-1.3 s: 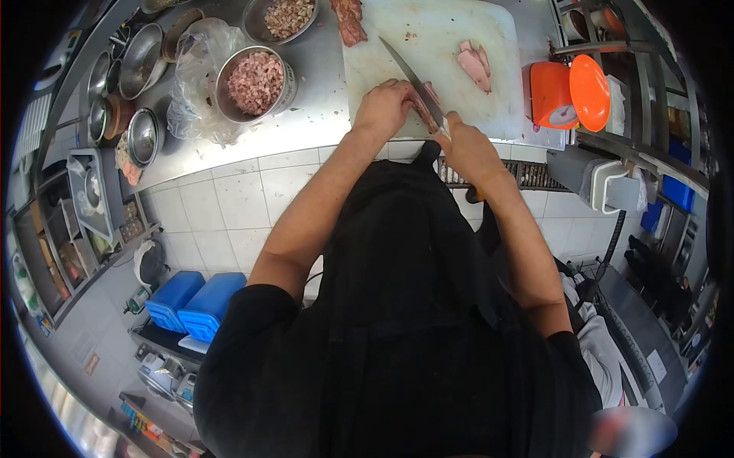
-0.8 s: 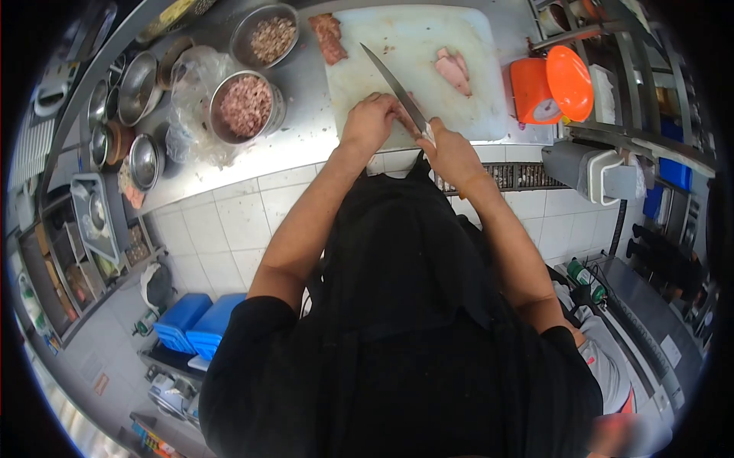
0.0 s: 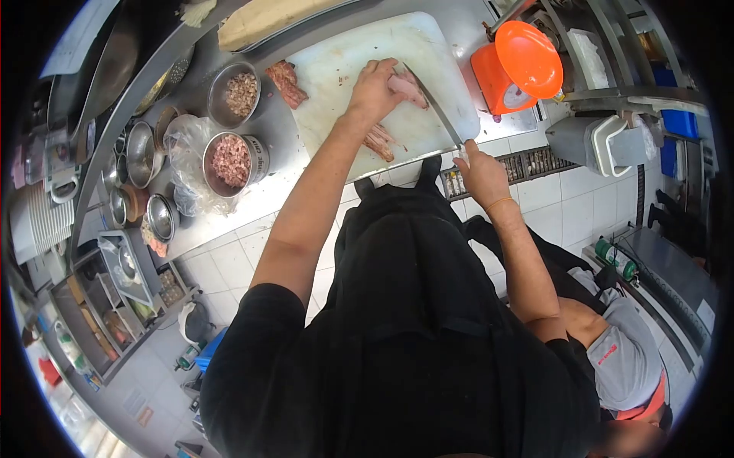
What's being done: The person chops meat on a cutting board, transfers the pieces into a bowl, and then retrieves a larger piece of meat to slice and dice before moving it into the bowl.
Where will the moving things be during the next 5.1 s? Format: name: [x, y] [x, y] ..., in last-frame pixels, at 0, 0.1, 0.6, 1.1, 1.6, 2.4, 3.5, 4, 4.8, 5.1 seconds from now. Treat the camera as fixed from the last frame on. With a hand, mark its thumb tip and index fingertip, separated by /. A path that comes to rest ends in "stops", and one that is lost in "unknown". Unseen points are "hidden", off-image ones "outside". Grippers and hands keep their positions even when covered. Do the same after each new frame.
long kitchen knife: [437, 109] [437, 112] [422, 122] [419, 113] [415, 115] [401, 107] [377, 83] [383, 90] [382, 97] [371, 86]
pink meat chunk with browned side: [407, 89] [407, 93] [394, 105] [393, 107] [394, 107] [395, 107] [389, 106] [393, 104] [394, 104] [387, 101]
left hand: [403, 96]/[393, 63] [401, 99]/[399, 68] [379, 115]/[384, 89] [385, 111]/[380, 88] [386, 106]/[380, 89] [384, 110]/[379, 92] [379, 113]/[379, 97] [375, 111]/[378, 98] [373, 110]/[376, 101] [372, 110]/[373, 103]
right hand: [457, 161]/[469, 149] [457, 163]/[468, 151] [448, 175]/[461, 165] [444, 162]/[458, 153] [444, 160]/[457, 151] [429, 146]/[442, 144] [402, 115]/[412, 110] [408, 127]/[418, 124] [402, 135]/[413, 131] [394, 117]/[404, 112]

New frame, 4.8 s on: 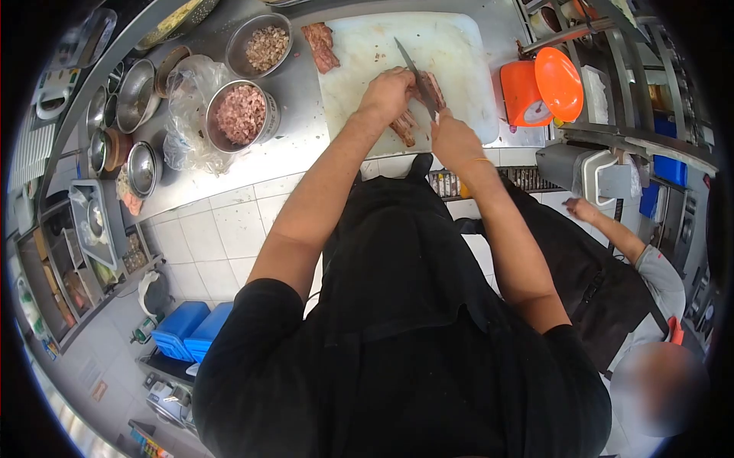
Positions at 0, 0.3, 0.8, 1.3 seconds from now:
long kitchen knife: [420, 82] [413, 69] [426, 67] [434, 119]
pink meat chunk with browned side: [429, 92] [423, 87] [423, 90] [418, 110]
left hand: [406, 93]/[411, 85] [405, 92]/[407, 86] [406, 95]/[411, 86] [408, 145]/[421, 81]
right hand: [432, 123]/[441, 122] [429, 103]/[438, 102] [441, 110]/[452, 106] [447, 149]/[457, 144]

